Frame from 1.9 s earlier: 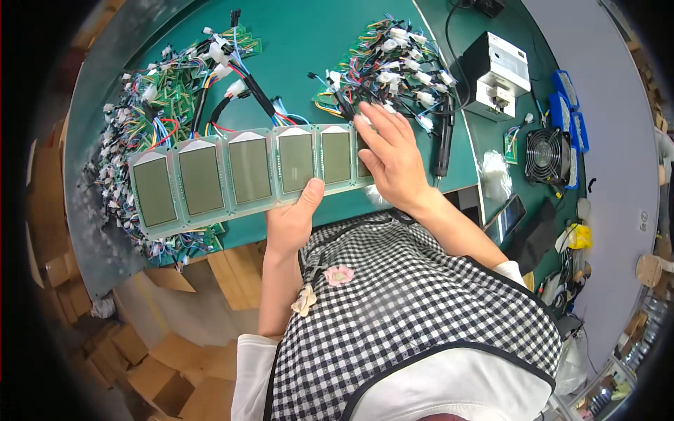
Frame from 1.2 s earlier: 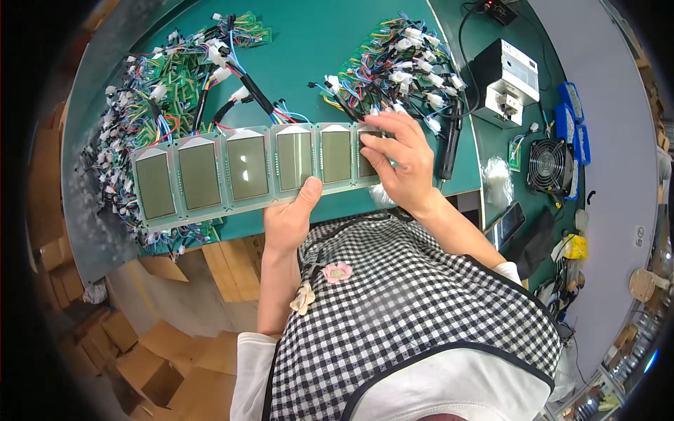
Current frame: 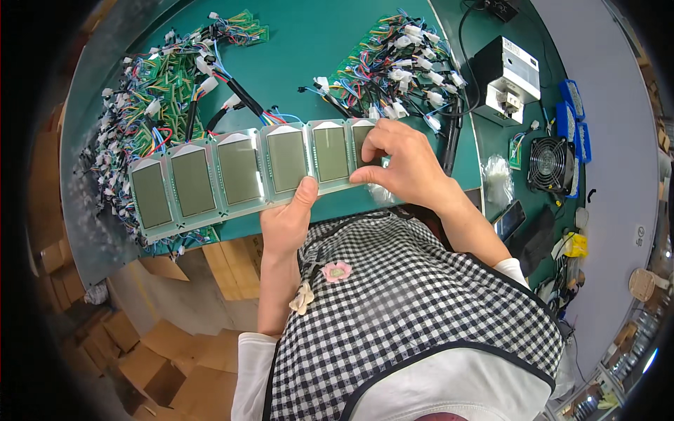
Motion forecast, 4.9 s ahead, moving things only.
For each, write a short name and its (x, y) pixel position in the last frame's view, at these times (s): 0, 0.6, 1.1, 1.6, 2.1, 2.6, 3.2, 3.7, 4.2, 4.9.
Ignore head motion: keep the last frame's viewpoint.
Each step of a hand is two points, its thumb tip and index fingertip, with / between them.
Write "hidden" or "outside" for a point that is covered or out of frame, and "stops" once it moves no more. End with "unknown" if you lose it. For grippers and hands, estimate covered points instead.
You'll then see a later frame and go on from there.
green circuit board strip with six LCD screens and wires: (263, 166) (251, 168) (245, 167) (241, 173) (240, 178) (242, 181) (249, 193) (231, 211) (294, 178) (304, 171)
left hand: (305, 179)/(299, 149) (290, 180)/(286, 145) (283, 182)/(281, 145) (283, 188)/(276, 148) (285, 193)/(274, 152) unknown
right hand: (357, 178)/(378, 162) (383, 154)/(385, 152) (384, 168)/(377, 161) (383, 163)/(376, 159) (383, 165)/(376, 159) (382, 164)/(376, 158) (374, 154)/(374, 154) (358, 188)/(363, 181) (367, 166)/(370, 126) (311, 207)/(334, 185)

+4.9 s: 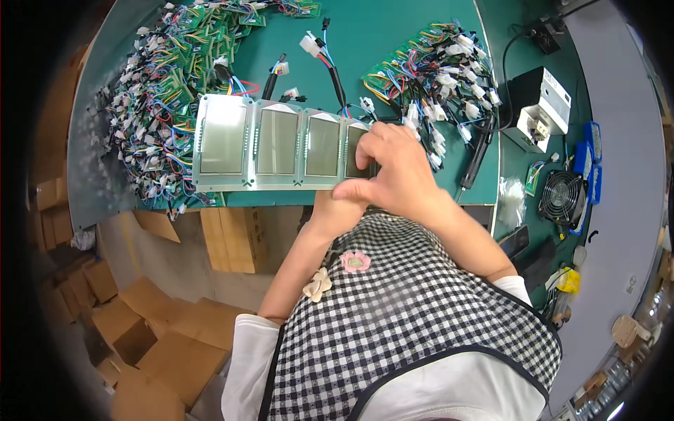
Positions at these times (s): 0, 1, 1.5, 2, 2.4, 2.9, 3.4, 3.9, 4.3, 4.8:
green circuit board strip with six LCD screens and wires: (342, 149) (338, 155) (337, 165) (334, 166) (335, 166) (334, 168) (334, 166) (333, 166) (333, 165) (338, 166)
left hand: (373, 180)/(367, 159) (373, 195)/(368, 169) (359, 195)/(361, 169) (357, 199)/(357, 168) (358, 202)/(358, 169) (359, 202)/(359, 172) (358, 200)/(358, 169) (359, 200)/(359, 169) (358, 199)/(360, 171) (363, 195)/(365, 171)
right hand: (344, 187)/(372, 170) (367, 172)/(374, 158) (380, 154)/(381, 146) (380, 156)/(379, 149) (383, 157)/(382, 150) (380, 157)/(381, 148) (381, 157)/(380, 148) (380, 155)/(381, 148) (380, 155)/(381, 148) (371, 157)/(387, 145)

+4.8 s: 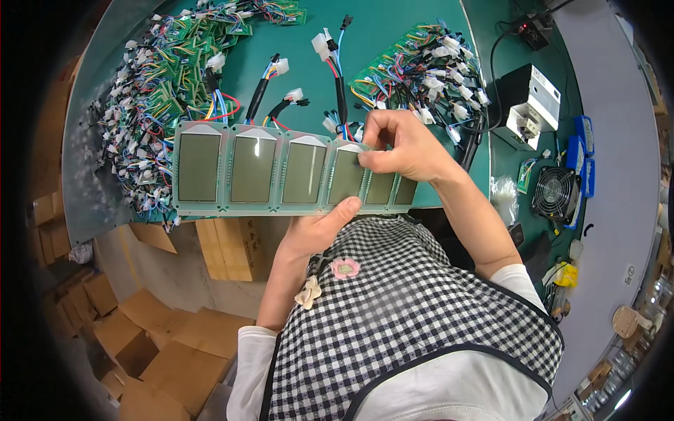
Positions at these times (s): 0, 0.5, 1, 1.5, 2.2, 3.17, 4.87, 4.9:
green circuit board strip with six LCD screens and wires: (326, 175) (317, 165) (302, 159) (311, 178) (328, 167) (323, 161) (331, 174) (338, 164)
crumpled wad of clear plastic film: hidden hidden (395, 189) hidden hidden hidden (366, 157) (366, 157)
left hand: (353, 202)/(354, 178) (317, 183)/(326, 150) (321, 177)/(306, 144) (360, 195)/(349, 159) (356, 183)/(340, 147) (333, 175)/(325, 153) (352, 177)/(348, 169) (351, 177)/(347, 168)
right hand: (358, 164)/(374, 151) (342, 160)/(347, 156) (403, 181)/(418, 175) (327, 171)/(310, 146) (334, 168)/(330, 147) (363, 170)/(372, 138) (293, 218)/(287, 207) (300, 224)/(296, 215)

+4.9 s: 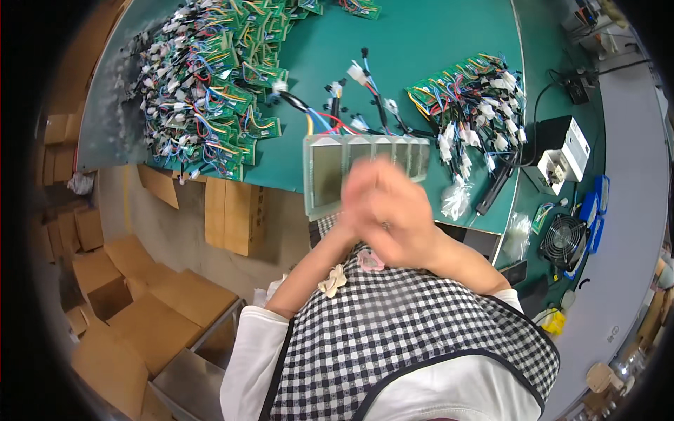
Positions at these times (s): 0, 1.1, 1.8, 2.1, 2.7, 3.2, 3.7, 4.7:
green circuit board strip with six LCD screens and wires: (384, 160) (370, 130) (355, 136) (339, 133) (350, 105) (361, 76) (369, 55) (361, 25)
left hand: (395, 175)/(391, 166) (339, 142)/(370, 103) (313, 162)/(309, 137) (296, 154)/(295, 128) (320, 115)/(318, 95) (342, 78)/(339, 64) (357, 49)/(357, 46) (344, 22)/(325, 31)
right hand: (350, 205)/(350, 195) (430, 139)/(430, 122) (433, 76)/(442, 57) (399, 93)/(400, 74) (389, 79)/(401, 57) (375, 57)/(382, 37) (369, 41)/(368, 22) (377, 13)/(388, 6)

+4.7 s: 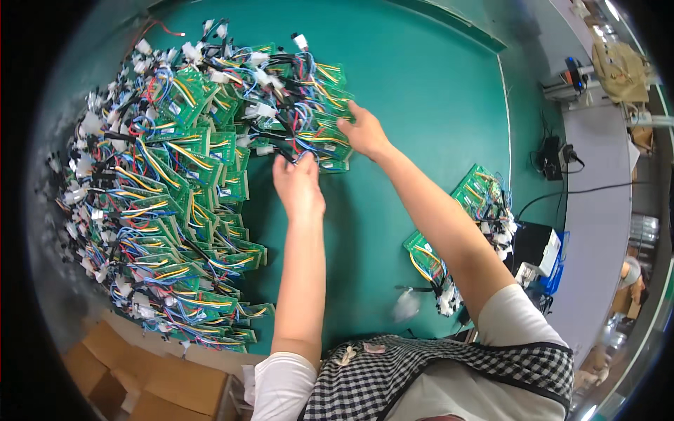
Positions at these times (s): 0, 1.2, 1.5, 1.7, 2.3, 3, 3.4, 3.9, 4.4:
green circuit board strip with six LCD screens and wires: (458, 205) (434, 219) (450, 232) (522, 302) (428, 354) (396, 379) (402, 375) (399, 371) (319, 359)
crumpled wad of clear plastic film: (406, 305) (406, 305) (406, 305) (406, 305) hidden hidden hidden hidden (389, 288)
left hand: (309, 154)/(282, 152) (352, 307)/(348, 296) (350, 316)/(347, 305) (393, 312)/(394, 295) (409, 351)/(403, 294) (402, 359)/(385, 336) (403, 355)/(387, 332) (403, 354)/(384, 327) (338, 355)/(329, 332)
right hand: (342, 119)/(351, 102) (445, 161)/(450, 152) (463, 156)/(469, 155) (530, 181)/(528, 177) (464, 358)/(469, 359) (404, 346)/(411, 341) (400, 349)/(403, 348) (399, 349)/(402, 349) (389, 292)/(392, 281)

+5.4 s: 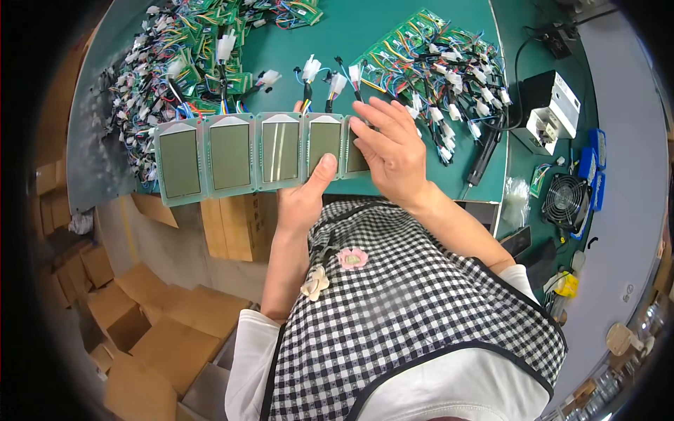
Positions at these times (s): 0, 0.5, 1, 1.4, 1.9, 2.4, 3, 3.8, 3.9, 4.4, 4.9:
green circuit board strip with six LCD screens and wires: (303, 151) (258, 145) (278, 148) (271, 148) (265, 148) (270, 151) (260, 146) (249, 149) (249, 151) (244, 156) (251, 171)
crumpled wad of clear plastic film: (383, 153) (383, 167) (384, 172) stops
left hand: (330, 154)/(301, 113) (283, 146)/(260, 115) (307, 152)/(277, 116) (301, 150)/(272, 114) (295, 149)/(267, 111) (296, 151)/(288, 122) (282, 152)/(280, 124) (272, 157)/(266, 123) (273, 158)/(267, 123) (266, 162)/(263, 127) (285, 172)/(255, 134)
right hand: (361, 143)/(355, 123) (395, 168)/(403, 158) (375, 136)/(371, 122) (368, 132)/(363, 113) (375, 128)/(378, 111) (359, 168)/(384, 146) (380, 171)/(390, 148) (386, 152)/(383, 145) (387, 150)/(384, 142) (389, 149)/(385, 142) (386, 137)/(387, 134)

